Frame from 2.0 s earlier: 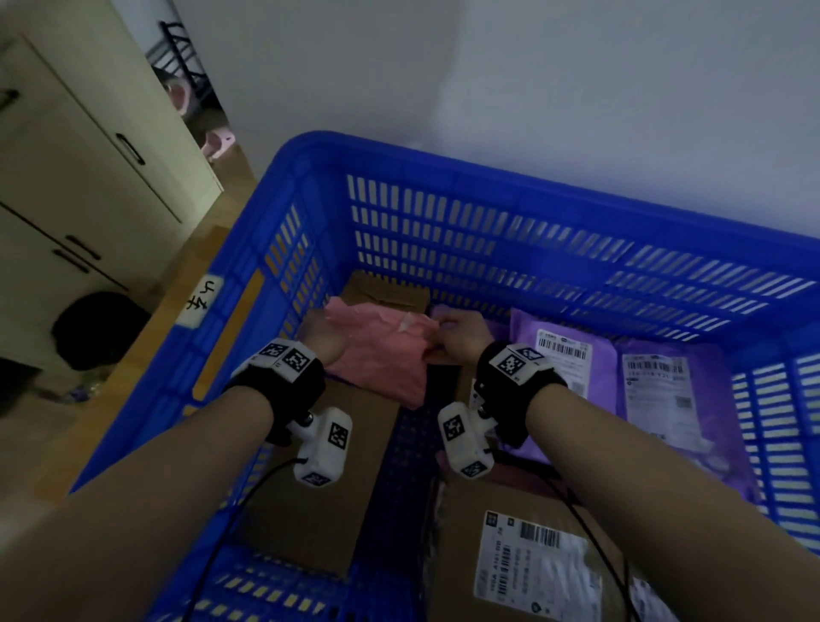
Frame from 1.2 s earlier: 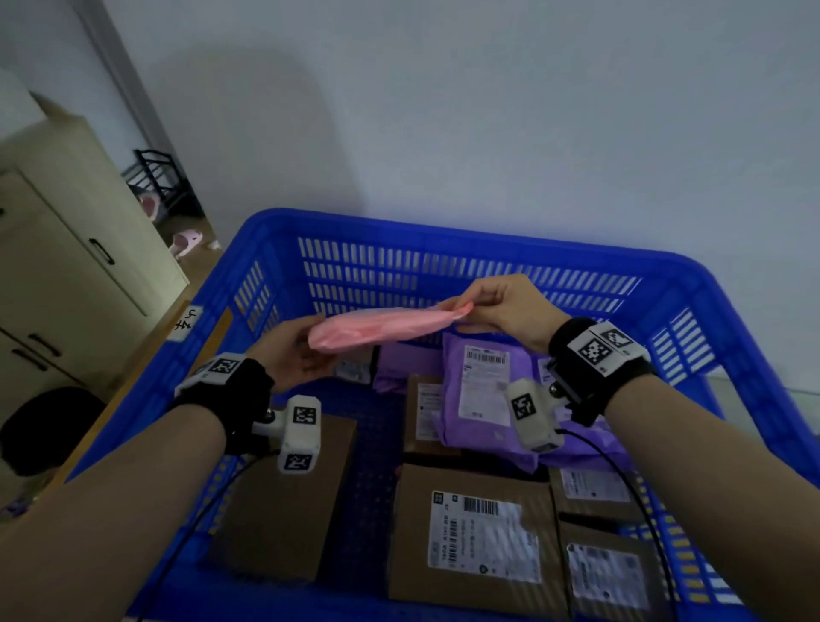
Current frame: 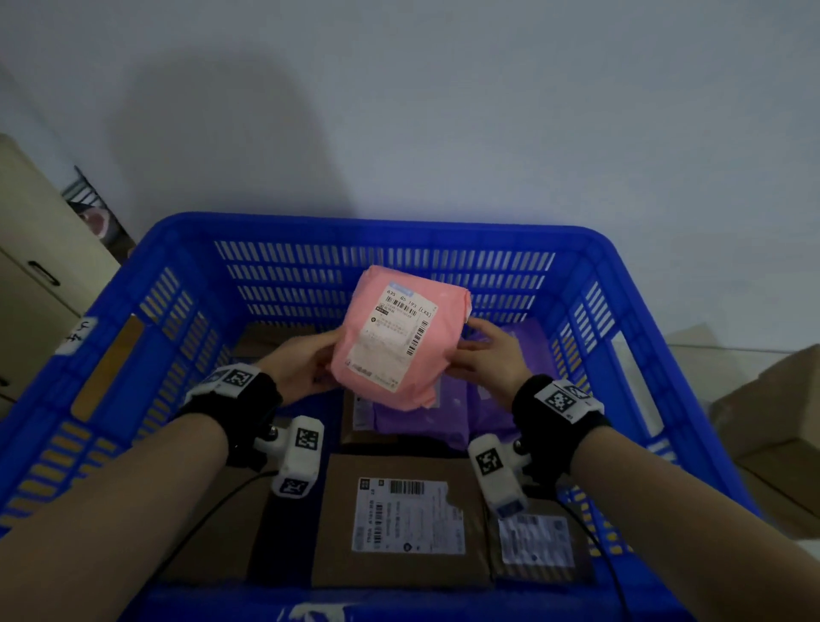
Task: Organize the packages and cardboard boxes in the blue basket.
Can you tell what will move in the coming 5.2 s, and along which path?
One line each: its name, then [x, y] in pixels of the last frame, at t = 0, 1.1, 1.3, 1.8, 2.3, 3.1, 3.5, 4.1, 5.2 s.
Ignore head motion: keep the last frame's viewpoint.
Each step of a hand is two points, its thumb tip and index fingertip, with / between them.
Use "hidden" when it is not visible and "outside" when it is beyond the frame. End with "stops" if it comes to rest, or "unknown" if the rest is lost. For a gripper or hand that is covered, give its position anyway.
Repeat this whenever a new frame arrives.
pink mailer bag: [400, 336] [380, 357] stops
small purple mailer bag: [350, 352] [350, 352] [331, 357] [347, 356] [323, 343] [293, 292] [292, 296] [278, 327] [262, 304]
left hand: [354, 329]/[362, 347] [318, 356]/[326, 341] [308, 362]/[316, 346] [301, 352]/[316, 326] [281, 342]/[302, 326] [257, 291]/[281, 330] [274, 297]/[296, 303] [256, 329]/[255, 306] [251, 306]/[258, 302]
right hand: [445, 358]/[452, 326] [347, 345]/[351, 319] [327, 351]/[337, 341] [327, 364]/[335, 334] [329, 327]/[331, 327] [309, 313]/[317, 299] [321, 332]/[319, 318] [300, 297]/[292, 274] [296, 338]/[300, 329]

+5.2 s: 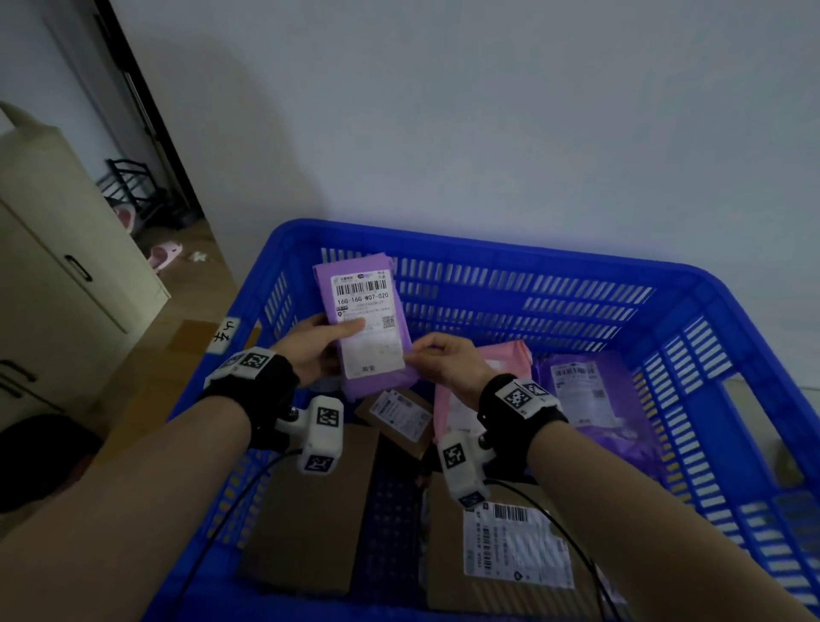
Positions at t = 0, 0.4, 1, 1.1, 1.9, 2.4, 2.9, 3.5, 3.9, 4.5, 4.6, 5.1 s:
pink mailer bag: [480, 391] [480, 391] [480, 391] [480, 391] [510, 387] [496, 397] [517, 386] [504, 391] [503, 382] [491, 350] stops
small purple mailer bag: [365, 324] [344, 354] [338, 368] [342, 369] [390, 397] [416, 401] [437, 397] [398, 390] [405, 391] [403, 405] [402, 403] [405, 410]
small flat cardboard box: [400, 417] [397, 413] [415, 405] [418, 403] [447, 389] [447, 389] [447, 389] [447, 389] [447, 389] [445, 390] [443, 392] [454, 395]
left hand: [366, 328]/[363, 321] [348, 343]/[332, 345] [340, 354]/[327, 353] [347, 354]/[332, 355] [391, 382]/[379, 386] [416, 393]/[410, 395] [437, 388]/[441, 389] [396, 380]/[385, 382] [402, 384]/[388, 382] [401, 400]/[386, 399] [396, 396]/[385, 396] [388, 397]/[389, 398]
right hand: [405, 362]/[412, 353] [408, 428]/[379, 383] [387, 417]/[374, 392] [388, 408]/[387, 391] [441, 416]/[441, 367] [505, 397]/[521, 348] [532, 359]/[520, 361] [523, 355]/[510, 355] [524, 357]/[510, 356] [456, 411]/[438, 379] [456, 417]/[431, 375] [481, 415]/[432, 388]

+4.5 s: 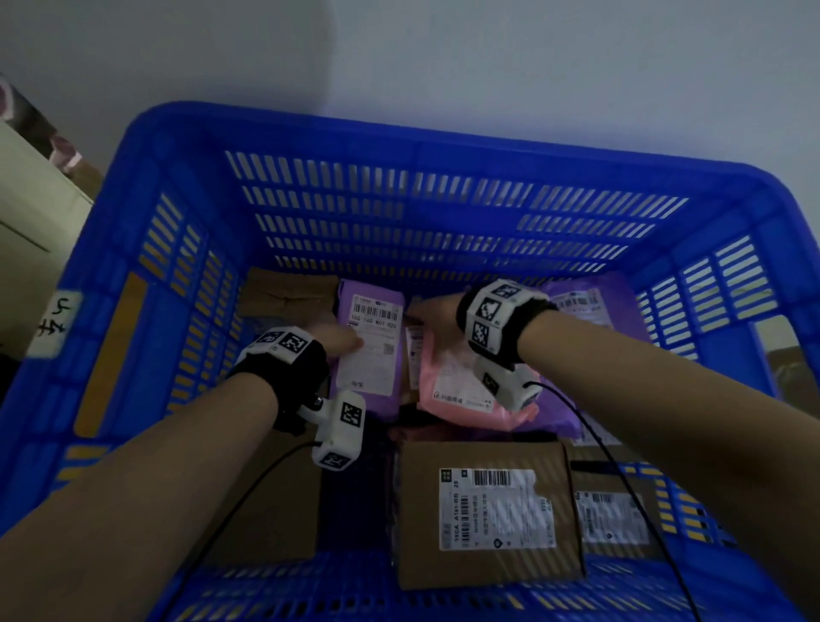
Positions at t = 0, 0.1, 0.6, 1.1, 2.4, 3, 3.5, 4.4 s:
small purple mailer bag: [370, 346] [368, 344] [373, 352] [376, 353] [366, 364] stops
small flat cardboard box: [414, 358] [412, 358] [426, 361] [426, 363] hidden [422, 387] stops
small taped cardboard box: [290, 298] [290, 298] [290, 298] [290, 298] [297, 277] [347, 267] [363, 274] [294, 310]
left hand: [366, 344]/[350, 340] [360, 340]/[348, 338] [351, 340]/[351, 344] [362, 345]/[354, 350] [269, 302]/[241, 286] [310, 263]/[262, 239] [335, 306]/[330, 296] [262, 332]/[263, 329]
right hand: [430, 360]/[409, 319] [431, 366]/[401, 314] [460, 363]/[402, 330] [453, 364]/[405, 328] [329, 307]/[352, 259] [398, 298]/[401, 234] [398, 300]/[433, 234] [311, 337]/[314, 313]

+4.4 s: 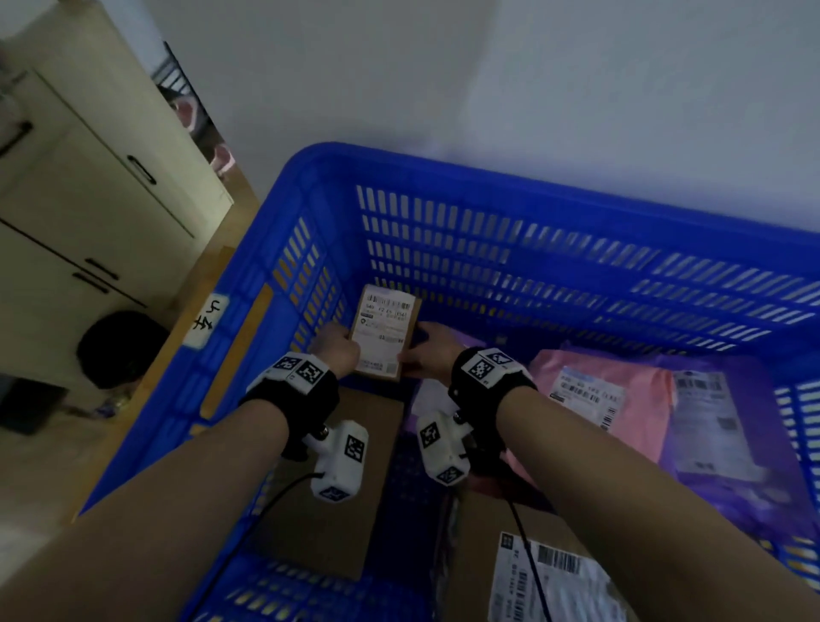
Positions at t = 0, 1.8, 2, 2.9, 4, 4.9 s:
small taped cardboard box: [383, 332] [381, 357] stops
long cardboard box with yellow-marked label: [331, 483] [348, 482] [341, 477] [401, 392] [386, 440] [359, 480]
right hand: [394, 361]/[400, 337] [390, 428]/[403, 413] [401, 413]/[405, 401] [523, 327]/[497, 308] [518, 337]/[566, 267] [415, 448]/[406, 403]

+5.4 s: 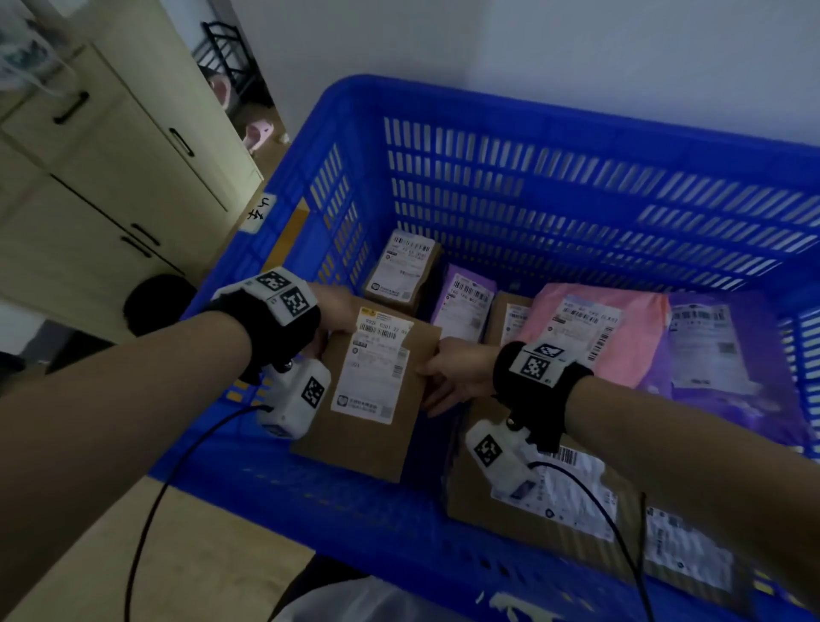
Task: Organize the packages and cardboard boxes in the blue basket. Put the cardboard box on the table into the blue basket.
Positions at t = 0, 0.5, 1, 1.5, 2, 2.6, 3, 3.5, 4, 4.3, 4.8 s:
pink mailer bag: [593, 336] [593, 336] [593, 336] [593, 336] [593, 336] [577, 328] [573, 315] stops
long cardboard box with yellow-marked label: [368, 389] [369, 368] [364, 358] stops
left hand: [354, 331]/[350, 322] [363, 315]/[358, 305] [394, 304]/[394, 290] [510, 384]/[488, 369] [492, 419]/[488, 414] [511, 359]/[506, 364] [519, 330]/[505, 330] [610, 257]/[610, 245] outside outside outside
right hand: [416, 373]/[408, 374] [415, 348]/[415, 355] [451, 315]/[452, 316] [575, 382]/[569, 391] [625, 458]/[646, 470] [593, 380]/[640, 329] [610, 363]/[640, 310] [708, 312]/[732, 276] outside outside outside

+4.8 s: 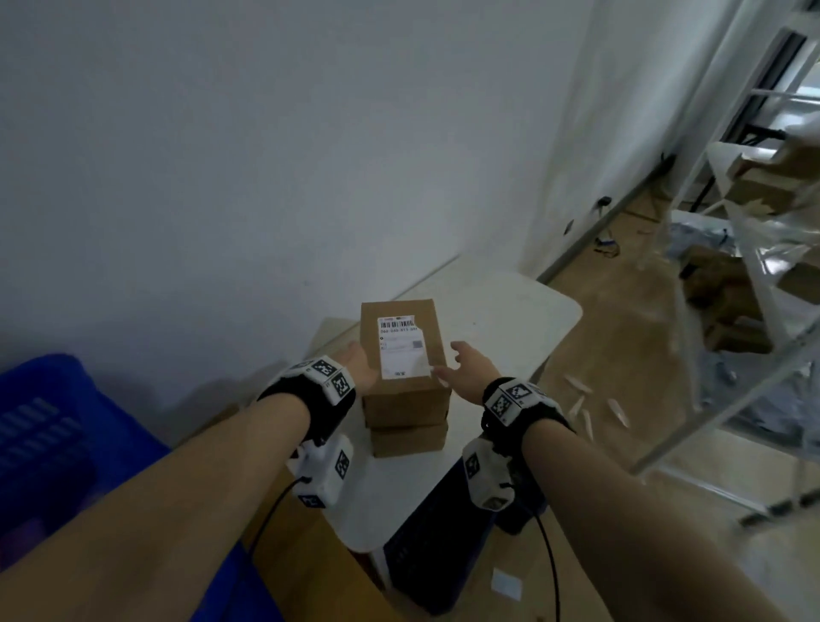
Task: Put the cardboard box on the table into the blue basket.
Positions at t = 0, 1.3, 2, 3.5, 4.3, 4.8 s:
cardboard box with torn white label: [404, 357] outside outside outside outside outside
left hand: [383, 367]/[366, 353] outside unknown
right hand: [434, 367]/[454, 345] [49, 346]/[65, 246] outside outside outside outside

